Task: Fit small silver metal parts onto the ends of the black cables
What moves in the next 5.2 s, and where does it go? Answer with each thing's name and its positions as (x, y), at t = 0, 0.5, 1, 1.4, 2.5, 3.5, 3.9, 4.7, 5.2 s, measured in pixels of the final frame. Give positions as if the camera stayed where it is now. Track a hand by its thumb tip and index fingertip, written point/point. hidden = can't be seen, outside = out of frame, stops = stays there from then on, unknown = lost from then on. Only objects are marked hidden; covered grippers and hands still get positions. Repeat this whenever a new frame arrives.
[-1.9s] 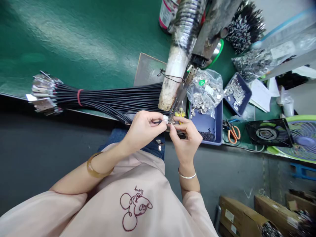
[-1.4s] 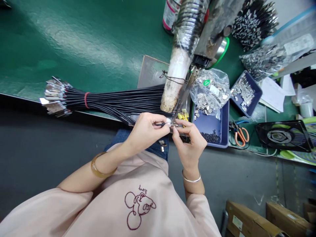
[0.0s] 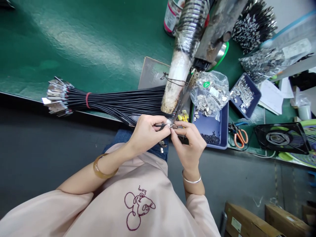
black cable: (125, 118) (124, 118) (117, 117) (117, 116) (125, 117) stops
small silver metal connector: (172, 126) (177, 133) (172, 132) (170, 133) (172, 137) (172, 131) (172, 131) (174, 135) (174, 129)
thin silver solder wire: hidden hidden hidden hidden (200, 116) hidden hidden (200, 126) hidden
left hand: (168, 128)/(168, 131) (171, 134)/(170, 134) (164, 134)/(162, 142) (163, 135)/(166, 139) (167, 139)/(166, 142) (166, 133)/(164, 133) (166, 133)/(164, 133) (167, 136)/(162, 140) (169, 130)/(168, 135)
right hand: (175, 130)/(173, 133) (177, 139)/(176, 142) (180, 140)/(182, 135) (170, 135)/(170, 137) (193, 128)/(189, 128) (176, 129)/(171, 134) (175, 130)/(171, 135) (207, 142)/(209, 136) (177, 132)/(174, 135)

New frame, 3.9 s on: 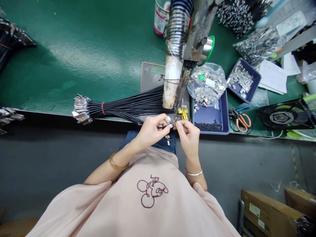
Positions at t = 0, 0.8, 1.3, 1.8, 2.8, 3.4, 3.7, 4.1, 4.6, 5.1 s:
small silver metal connector: (175, 124) (177, 126) (176, 122) (176, 120) (167, 144) hidden hidden hidden hidden hidden
small silver metal connector: hidden hidden hidden hidden hidden hidden (199, 116) (205, 117) (174, 123) (172, 125)
thin silver solder wire: hidden (197, 116) hidden hidden (212, 122) (196, 106) (200, 108) (202, 110) hidden hidden
left hand: (170, 127)/(168, 127) (171, 128)/(168, 132) (171, 123)/(172, 127) (171, 121)/(172, 125) (163, 144)/(162, 149) (164, 112)/(165, 116) (165, 121)/(165, 124) (168, 126)/(170, 129) (173, 126)/(170, 132) (172, 129)/(169, 133)
right hand: (177, 122)/(174, 128) (205, 127)/(207, 122) (179, 124)/(177, 127) (178, 121)/(179, 124) (216, 139)/(222, 132) (197, 114)/(198, 117) (200, 118)/(199, 122) (205, 117)/(205, 124) (176, 125)/(174, 125) (175, 129)/(171, 128)

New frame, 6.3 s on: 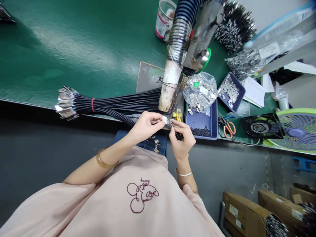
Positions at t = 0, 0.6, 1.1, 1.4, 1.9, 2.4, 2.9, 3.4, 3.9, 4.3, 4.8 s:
small silver metal connector: (170, 122) (170, 122) (170, 123) (170, 121) (170, 123) (169, 122) (169, 123) (168, 123) (170, 135) (166, 133) (171, 135)
thin silver solder wire: (178, 115) (177, 115) (177, 114) (177, 114) (177, 113) hidden hidden hidden (179, 117) (178, 122) hidden
left hand: (167, 123)/(164, 128) (167, 122)/(165, 127) (167, 124)/(164, 129) (166, 122)/(165, 127) (167, 125)/(165, 130) (167, 123)/(166, 128) (166, 125)/(166, 127) (167, 124)/(165, 125) (164, 133)/(164, 137) (161, 135)/(162, 140) (167, 135)/(163, 139)
right hand: (172, 128)/(171, 130) (171, 128)/(169, 130) (172, 126)/(171, 128) (172, 124)/(171, 127) (172, 127)/(171, 130) (170, 126)/(170, 131) (170, 126)/(171, 130) (170, 127)/(169, 130) (172, 129)/(175, 132) (166, 136)/(165, 137) (194, 121)/(195, 124)

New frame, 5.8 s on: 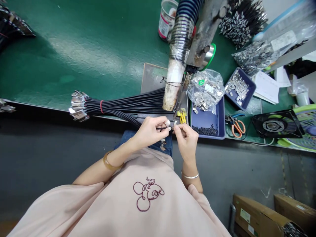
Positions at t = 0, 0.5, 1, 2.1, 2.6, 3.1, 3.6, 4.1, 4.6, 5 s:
black cable: hidden hidden hidden hidden hidden hidden hidden (132, 112) (125, 118) (128, 118)
small silver metal connector: (174, 124) (176, 125) (174, 122) (174, 126) (174, 122) (174, 123) (165, 142) hidden hidden hidden
small silver metal connector: hidden hidden hidden hidden hidden hidden hidden hidden (199, 116) (190, 127)
thin silver solder wire: hidden hidden hidden hidden (206, 118) (204, 120) (220, 114) hidden hidden hidden
left hand: (167, 130)/(166, 131) (170, 125)/(169, 129) (171, 122)/(169, 125) (169, 126)/(166, 130) (171, 122)/(168, 125) (171, 123)/(168, 126) (161, 143)/(159, 148) (167, 120)/(166, 123) (162, 147)/(163, 149) (169, 124)/(164, 133)
right hand: (174, 126)/(173, 133) (184, 130)/(184, 128) (176, 122)/(176, 125) (198, 131)/(198, 126) (177, 124)/(177, 126) (177, 126)/(178, 128) (207, 131)/(211, 124) (195, 112)/(196, 114) (200, 116)/(202, 119) (194, 129)/(194, 131)

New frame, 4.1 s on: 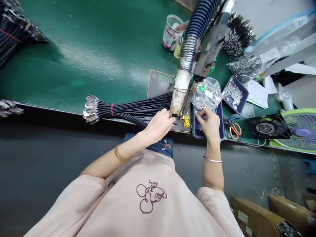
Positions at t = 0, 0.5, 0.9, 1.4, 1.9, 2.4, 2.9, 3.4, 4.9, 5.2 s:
black cable: (139, 115) (135, 120) (138, 120) (140, 120) (139, 120) (137, 121) (139, 122) stops
small silver metal connector: hidden (202, 119) (195, 128) (178, 126) (178, 128) (179, 133) (181, 126) (180, 125) stops
left hand: (173, 123)/(171, 125) (169, 148)/(170, 150) (176, 126)/(171, 135) (178, 128)/(170, 136) (180, 131)/(171, 137) (177, 134)/(175, 138) (179, 129)/(177, 132) (177, 125)/(175, 130) (177, 123)/(174, 129) (176, 125)/(173, 131)
right hand: (197, 115)/(198, 118) (203, 119)/(205, 122) (199, 131)/(199, 132) (179, 129)/(178, 129) (180, 132)/(177, 131) (183, 129)/(181, 129) (184, 130)/(183, 130) (182, 130)/(183, 130) stops

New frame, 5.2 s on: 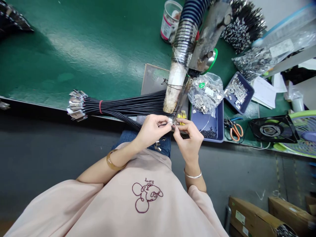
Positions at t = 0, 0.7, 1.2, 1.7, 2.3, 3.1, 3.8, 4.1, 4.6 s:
black cable: (130, 120) (131, 120) (129, 120) (131, 120) (130, 121) (130, 120) (122, 119) (127, 120) (130, 121)
small silver metal connector: (174, 123) (174, 124) (174, 124) (174, 124) (173, 124) (175, 125) (166, 152) (175, 137) (174, 129)
thin silver solder wire: (206, 124) (206, 127) (206, 122) (206, 124) (205, 120) (206, 123) (221, 118) (218, 114) (206, 124)
left hand: (170, 125)/(166, 131) (170, 126)/(169, 131) (170, 127)/(170, 132) (169, 127)/(170, 130) (169, 126)/(171, 127) (171, 127)/(170, 128) (163, 150)/(159, 152) (173, 137)/(169, 140) (169, 130)/(168, 132)
right hand: (176, 127)/(175, 130) (176, 129)/(175, 132) (176, 127)/(175, 130) (176, 128)/(174, 132) (175, 128)/(174, 130) (177, 130)/(176, 133) (203, 130)/(203, 133) (198, 128)/(200, 131) (178, 131)/(177, 131)

